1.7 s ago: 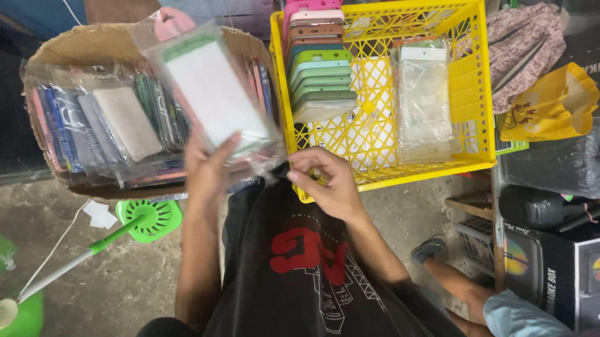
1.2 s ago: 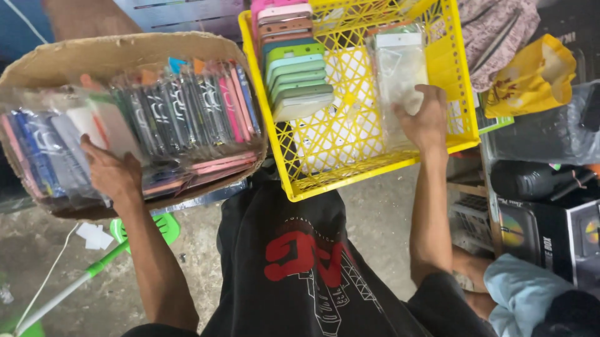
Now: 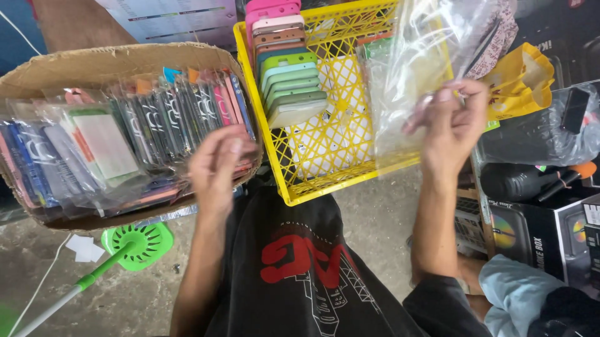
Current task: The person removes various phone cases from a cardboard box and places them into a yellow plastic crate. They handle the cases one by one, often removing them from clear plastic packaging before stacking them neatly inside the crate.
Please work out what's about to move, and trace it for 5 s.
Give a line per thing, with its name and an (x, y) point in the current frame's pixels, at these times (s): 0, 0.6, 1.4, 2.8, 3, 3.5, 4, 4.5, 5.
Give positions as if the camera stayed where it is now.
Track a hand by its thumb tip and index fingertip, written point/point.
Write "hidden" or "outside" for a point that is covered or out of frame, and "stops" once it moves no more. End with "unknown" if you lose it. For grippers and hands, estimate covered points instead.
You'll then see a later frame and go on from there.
clear bag with white header: (431, 66) (225, 115) (204, 134) (183, 126) (183, 125) (119, 113) (81, 122) (73, 122) (93, 127)
clear phone case with white insert: (298, 112) (298, 112) (298, 112) (289, 114) (292, 132) (342, 130) (287, 158) (292, 169) (262, 159)
left hand: (240, 143)/(241, 128) (237, 145)/(258, 90) (206, 142)/(214, 98) (217, 133)/(218, 106) (216, 133)/(217, 104) (172, 136)/(151, 79) (192, 161)/(124, 77) (189, 174)/(112, 85) (206, 176)/(149, 86)
right hand: (449, 88)/(450, 90) (291, 149)/(306, 134) (278, 195)/(278, 193) (307, 128)/(317, 105) (308, 138)/(311, 121) (387, 151)/(384, 152) (334, 173)/(324, 162) (342, 168)/(337, 152) (313, 170)/(303, 161)

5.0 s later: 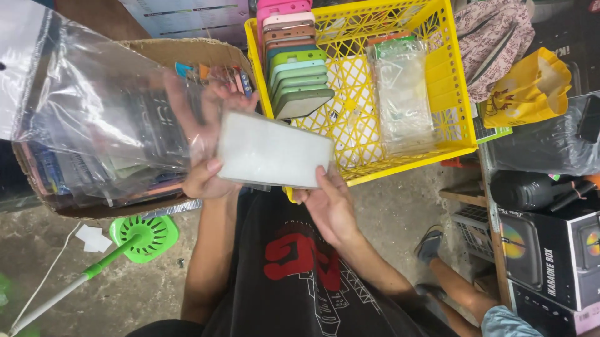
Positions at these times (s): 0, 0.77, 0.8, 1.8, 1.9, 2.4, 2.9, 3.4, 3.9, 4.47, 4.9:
clear bag with white header: hidden (217, 115) (221, 115) (118, 133) (118, 128) (128, 122) (134, 127) stops
clear phone case with white insert: (275, 152) (226, 121) (225, 116) (124, 136) (123, 132) (130, 126) (135, 131) stops
plain clear plastic bag: (404, 100) (404, 100) (404, 100) (404, 100) (404, 100) (409, 92) (455, 71) (337, 97) (231, 126) (229, 128) (223, 125)
left hand: (219, 166)/(168, 75) (242, 153)/(250, 86) (246, 154)/(254, 86) (126, 150)/(96, 139) (130, 151)/(97, 138) (167, 139)/(124, 121) (198, 130)/(173, 112) (275, 145)/(293, 106) (211, 142)/(223, 78) (211, 132)/(228, 84) (222, 135)/(235, 86)
right hand: (322, 167)/(313, 158) (290, 168)/(295, 138) (290, 167)/(296, 137) (376, 126)/(376, 120) (394, 116)/(410, 102) (403, 116)/(431, 92) (457, 87)/(475, 73) (352, 123)/(367, 97) (302, 167)/(302, 167) (283, 199)/(284, 172) (260, 208)/(265, 165)

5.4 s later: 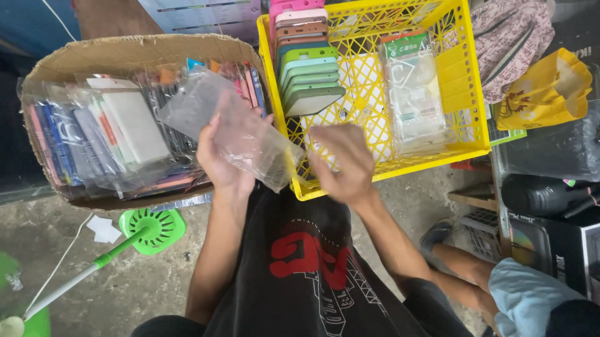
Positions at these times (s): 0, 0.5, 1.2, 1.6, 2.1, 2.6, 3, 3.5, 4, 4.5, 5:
plain clear plastic bag: (230, 129) (227, 125) (185, 117) (168, 118) (156, 104) (183, 100) (176, 91) (221, 100) (237, 124) (241, 121) (129, 118)
dark green phone case: (314, 100) (307, 125) (323, 161) (308, 159) (271, 146) (249, 132) (230, 132) (240, 124) (249, 140) (243, 123) (133, 119)
left hand: (213, 119)/(230, 88) (213, 116)/(225, 86) (179, 134)/(168, 77) (185, 158)/(176, 85) (216, 162)/(197, 85) (255, 144)/(251, 82) (233, 151)/(246, 82) (251, 163)/(286, 107) (194, 122)/(238, 83) (220, 125)/(265, 98) (142, 123)/(107, 112)
right hand: (303, 164)/(307, 133) (324, 141)/(317, 121) (363, 156)/(362, 144) (343, 157)/(335, 148) (317, 162)/(306, 149) (301, 168)/(288, 148) (299, 178)/(295, 143) (295, 185)/(287, 160) (281, 206)/(275, 180) (273, 188)/(279, 198) (390, 129)/(386, 124)

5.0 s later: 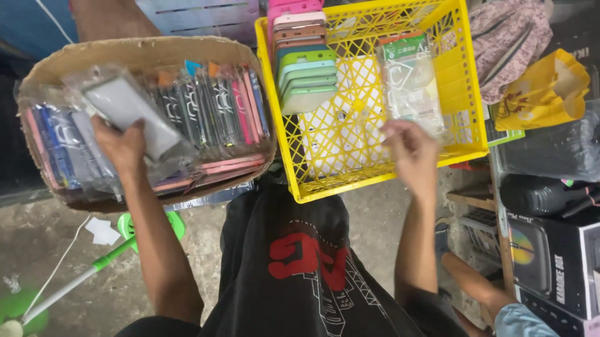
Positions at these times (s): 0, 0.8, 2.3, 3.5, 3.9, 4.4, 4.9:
plain clear plastic bag: (129, 114) (143, 122) (155, 133) stops
dark green phone case: (133, 116) (146, 123) (155, 133) stops
clear bag with white print: (412, 89) (414, 91) (232, 124) (185, 135) (173, 139) (174, 157) (171, 164)
left hand: (142, 120)/(107, 108) (179, 130)/(137, 111) (197, 130)/(238, 86) (204, 139)/(225, 98) (201, 138)/(225, 108) (206, 135)/(224, 109) (224, 137)/(236, 118)
right hand: (391, 130)/(386, 125) (424, 118)/(457, 91) (277, 192)/(279, 168) (270, 186)/(264, 176) (272, 181)/(263, 169) (278, 188)/(266, 177) (280, 186)/(285, 173)

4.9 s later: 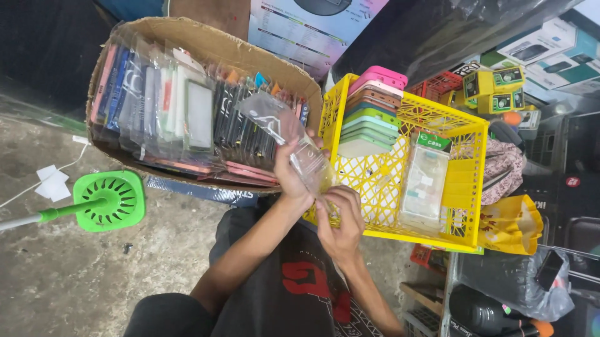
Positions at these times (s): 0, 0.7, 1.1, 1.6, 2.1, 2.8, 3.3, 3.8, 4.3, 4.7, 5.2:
clear bag with white print: (289, 142) (293, 144) (300, 148) (295, 131) (292, 131) (295, 137) (281, 148) (280, 149) (282, 145) (284, 134) (289, 116)
light green phone case: (364, 146) (364, 146) (364, 146) (364, 146) (364, 146) (364, 146) (364, 146) (371, 145) (356, 155) (398, 176) (356, 182)
left hand: (290, 141)/(304, 130) (297, 142)/(312, 135) (298, 135)/(315, 128) (291, 130)/(311, 120) (290, 127)/(307, 111) (281, 125)/(299, 105) (280, 130)/(294, 122) (277, 131)/(286, 115) (282, 129)/(292, 114) (283, 122)/(289, 95) (311, 142)/(296, 73)
right hand: (320, 202)/(333, 192) (320, 197)/(323, 191) (341, 199)/(341, 198) (321, 193)/(317, 179) (294, 207)/(308, 176) (294, 205)/(301, 175) (343, 184)/(349, 174) (366, 165)/(377, 146) (360, 169)/(366, 159) (417, 184)/(429, 180) (392, 192)/(397, 184)

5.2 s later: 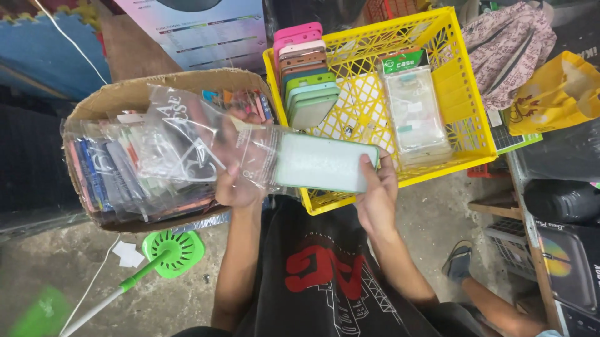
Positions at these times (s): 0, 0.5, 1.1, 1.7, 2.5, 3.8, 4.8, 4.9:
clear bag with white print: (214, 145) (239, 135) (236, 137) (253, 164) (159, 153) (167, 155) stops
light green phone case: (326, 164) (278, 152) (261, 150) (253, 163) (164, 155) (169, 157) stops
clear bag with green header: (414, 108) (414, 108) (414, 108) (414, 108) (414, 108) (289, 159) (203, 126) (196, 124)
light green phone case: (313, 110) (313, 110) (313, 110) (313, 110) (313, 110) (313, 110) (328, 136) (363, 139)
left hand: (232, 167)/(193, 105) (286, 170)/(285, 117) (252, 150)/(281, 116) (197, 169)/(249, 136) (168, 159)/(137, 144) (283, 201)/(297, 124) (199, 145)/(208, 98) (214, 147)/(199, 96)
right hand: (365, 157)/(368, 145) (333, 163)/(316, 141) (302, 189)/(314, 151) (281, 186)/(302, 142) (375, 143)/(376, 132) (329, 175)/(327, 172) (345, 141)/(349, 129) (396, 133)/(406, 124)

